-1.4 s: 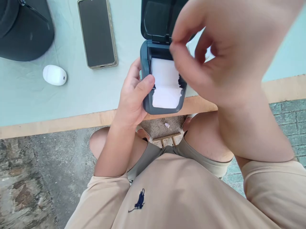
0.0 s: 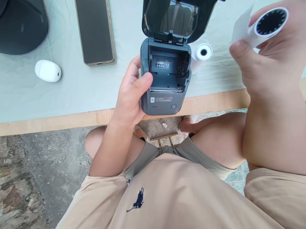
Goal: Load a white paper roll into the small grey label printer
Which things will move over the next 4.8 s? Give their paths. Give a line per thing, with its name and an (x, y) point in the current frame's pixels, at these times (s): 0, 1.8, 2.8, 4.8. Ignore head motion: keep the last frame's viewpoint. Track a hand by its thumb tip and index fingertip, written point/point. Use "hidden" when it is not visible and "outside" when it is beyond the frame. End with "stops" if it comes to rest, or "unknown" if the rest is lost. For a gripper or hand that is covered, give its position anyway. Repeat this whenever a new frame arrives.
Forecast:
grey label printer: (166, 67) (162, 73) (163, 72) (170, 66)
thin white paper roll with wide black core: (263, 27) hidden (237, 35) (237, 35)
thick white paper roll with narrow core: (201, 56) (184, 46) (166, 72) (171, 88)
left hand: (151, 70)/(154, 57) (155, 76)/(154, 57) (152, 70)/(159, 57) (166, 103)/(161, 61)
right hand: (225, 54)/(236, 29) (180, 71)/(171, 43) (177, 74)/(174, 74) unknown

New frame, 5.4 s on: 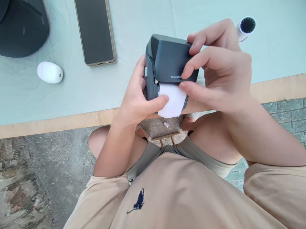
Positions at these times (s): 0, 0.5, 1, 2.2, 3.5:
grey label printer: (171, 71) (168, 73) (168, 73) (168, 74) (170, 56)
thick white paper roll with narrow core: (172, 100) (170, 104) (169, 105) (170, 103) (172, 79)
left hand: (168, 98)/(163, 57) (152, 71)/(158, 57) (153, 69)/(160, 55) (135, 59)/(160, 53) (150, 60)/(170, 55)
right hand: (183, 87)/(181, 79) (179, 88)/(178, 36) (177, 90)/(179, 37) (194, 64)/(182, 34) unknown

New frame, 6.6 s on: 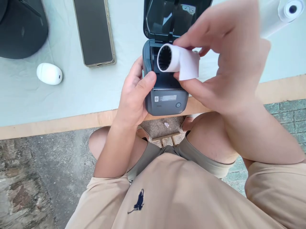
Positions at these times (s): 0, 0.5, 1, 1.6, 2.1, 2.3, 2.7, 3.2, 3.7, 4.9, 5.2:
grey label printer: (166, 80) (164, 65) (170, 62) (168, 71) (168, 75) (167, 77) (166, 77) (168, 76) (171, 78) (167, 83) (167, 83)
thin white paper roll with wide black core: (177, 60) (164, 81) (171, 85) (172, 95) (172, 100) (170, 106) (168, 104) (171, 103) (172, 104) (170, 105) (169, 105)
left hand: (155, 75)/(160, 55) (152, 77)/(158, 57) (170, 96)/(163, 59) (168, 100)/(157, 60) (156, 83)/(157, 55) (154, 77)/(159, 58) (154, 74)/(160, 55) (139, 63)/(162, 59) (142, 68)/(158, 52) (104, 76)/(98, 87) (91, 45)/(108, 90)
right hand: (188, 70)/(177, 49) (169, 97)/(168, 92) unknown

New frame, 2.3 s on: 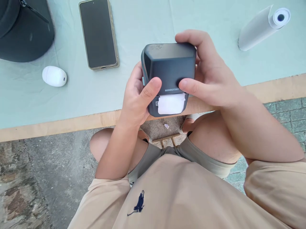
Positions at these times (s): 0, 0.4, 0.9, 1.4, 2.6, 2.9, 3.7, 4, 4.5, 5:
grey label printer: (168, 78) (168, 77) (169, 77) (172, 79) (168, 84) stops
left hand: (157, 77)/(161, 61) (157, 75)/(161, 58) (142, 65)/(164, 62) (146, 70)/(160, 55) (109, 78)/(102, 88) (99, 50)/(114, 90) (121, 65)/(138, 83) (141, 71)/(144, 81) (155, 88)/(146, 92) (156, 85)/(154, 88)
right hand: (178, 86)/(174, 43) (175, 90)/(174, 43) (191, 68)/(182, 37) (180, 85)/(178, 43) (175, 87)/(173, 52) (174, 88)/(171, 55) stops

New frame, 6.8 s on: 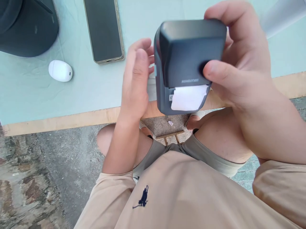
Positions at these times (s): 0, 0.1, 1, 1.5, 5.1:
grey label printer: (187, 65) (188, 57) (181, 62) (181, 60) (183, 62)
thin white paper roll with wide black core: (189, 98) (188, 92) (179, 96) (178, 90) (236, 42)
thick white paper roll with narrow core: (284, 16) (284, 16) (284, 16) (284, 16) (203, 29)
right hand: (203, 73)/(204, 21) (209, 66)/(213, 10) (195, 84)/(198, 11) (202, 75)/(214, 14) (196, 55)/(203, 38)

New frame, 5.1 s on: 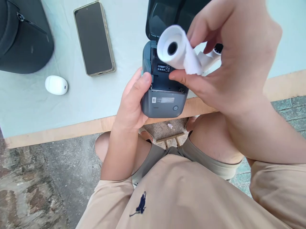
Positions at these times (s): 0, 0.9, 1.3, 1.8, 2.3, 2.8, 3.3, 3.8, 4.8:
grey label printer: (165, 76) (162, 75) (153, 64) (155, 64) (163, 65) (161, 77) (163, 81) (164, 80) (161, 80)
thick white paper roll with narrow core: (178, 49) (166, 75) (156, 81) (161, 87) (167, 91) (167, 105) (166, 112) (167, 111) (168, 109)
left hand: (149, 67)/(164, 65) (142, 69)/(160, 70) (148, 80)/(149, 71) (156, 86)/(151, 69) (165, 97)/(154, 64) (163, 96)/(150, 62) (150, 87)/(156, 66) (154, 81)/(158, 66) (137, 72)/(151, 77)
right hand: (177, 71)/(182, 54) (176, 81)/(184, 76) (162, 111)/(168, 103) (169, 101)/(169, 87) (196, 69)/(182, 49) (182, 90)/(174, 79) (180, 99)/(170, 63) (179, 97)/(170, 60) (184, 96)/(179, 66)

